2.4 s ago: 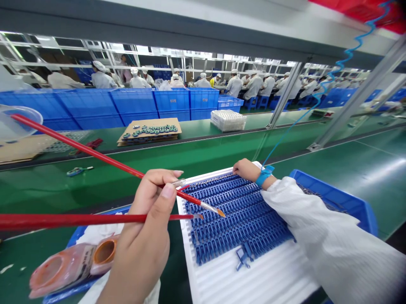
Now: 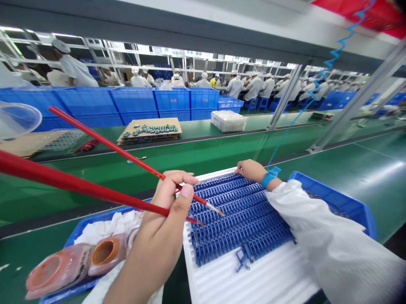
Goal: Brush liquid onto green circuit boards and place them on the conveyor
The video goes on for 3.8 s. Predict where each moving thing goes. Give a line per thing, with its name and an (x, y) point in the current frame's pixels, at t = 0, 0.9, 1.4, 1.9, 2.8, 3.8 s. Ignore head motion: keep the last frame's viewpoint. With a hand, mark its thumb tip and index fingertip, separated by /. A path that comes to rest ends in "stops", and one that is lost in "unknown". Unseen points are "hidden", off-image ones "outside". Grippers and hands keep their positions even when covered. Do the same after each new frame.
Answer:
thin red paintbrush: (138, 162) (142, 162) (142, 163) (145, 162) (166, 172) (307, 205)
thicker red paintbrush: (108, 194) (110, 191) (109, 192) (113, 192) (150, 192) (318, 189)
left hand: (186, 181)/(196, 186) (187, 182)/(194, 187) (188, 183)/(193, 188) (191, 182)/(200, 187) (200, 189)/(206, 193) (314, 237)/(320, 241)
right hand: (236, 171)/(240, 170) (235, 171)/(240, 171) (235, 171)/(239, 171) (233, 172)/(237, 171) (229, 159)/(235, 166) (349, 223)/(284, 176)

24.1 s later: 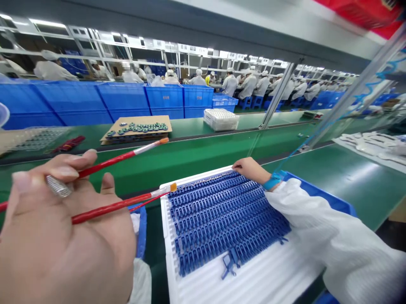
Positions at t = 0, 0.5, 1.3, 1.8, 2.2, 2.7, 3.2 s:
thin red paintbrush: hidden (106, 168) (112, 178) (116, 187) (90, 176) (97, 175) (67, 187)
thicker red paintbrush: hidden (101, 212) (90, 172) (86, 210) (95, 219) (102, 216) (53, 213)
small metal spring: hidden (82, 181) (198, 171) (225, 162) hidden hidden hidden
right hand: (231, 168)/(233, 169) (229, 171)/(232, 171) (216, 169)/(221, 163) (236, 161)/(227, 163) (233, 165)/(236, 166) (232, 171)/(235, 170) (230, 166)/(235, 167)

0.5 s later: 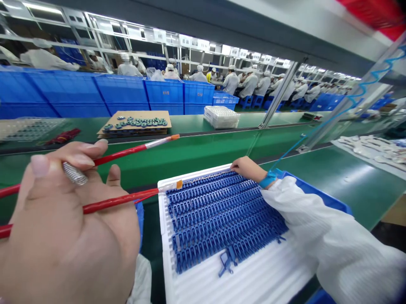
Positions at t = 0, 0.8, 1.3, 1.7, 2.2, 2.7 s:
thin red paintbrush: (101, 160) (108, 171) (112, 181) (83, 167) (91, 167) (57, 179)
thicker red paintbrush: (95, 207) (83, 164) (78, 205) (88, 215) (95, 211) (40, 207)
small metal spring: (75, 174) (199, 168) (227, 159) hidden hidden hidden
left hand: (65, 175)/(80, 170) (183, 162)/(194, 172) (173, 165)/(193, 169) (52, 165)/(86, 166) (62, 165)/(91, 167) (119, 156)/(145, 156)
right hand: (228, 169)/(231, 169) (217, 166)/(223, 160) (239, 158)/(230, 160) (233, 163)/(236, 165) (231, 169)/(234, 169) (229, 164)/(234, 165)

